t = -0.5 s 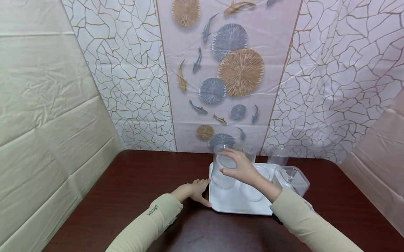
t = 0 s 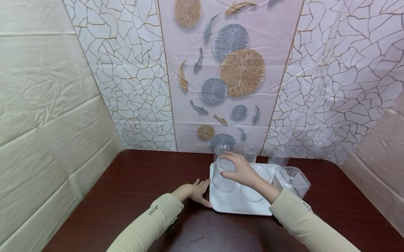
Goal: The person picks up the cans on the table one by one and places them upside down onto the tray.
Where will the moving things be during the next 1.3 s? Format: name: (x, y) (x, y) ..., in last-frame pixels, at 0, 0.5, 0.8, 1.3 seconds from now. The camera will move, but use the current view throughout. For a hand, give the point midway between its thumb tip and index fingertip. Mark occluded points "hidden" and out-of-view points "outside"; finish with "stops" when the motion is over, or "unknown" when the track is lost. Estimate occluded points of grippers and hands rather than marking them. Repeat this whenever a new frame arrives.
clear round plastic can: (225, 175) (224, 180) (224, 184) (223, 187)
right hand: (224, 164) (223, 168) (222, 171) (222, 175)

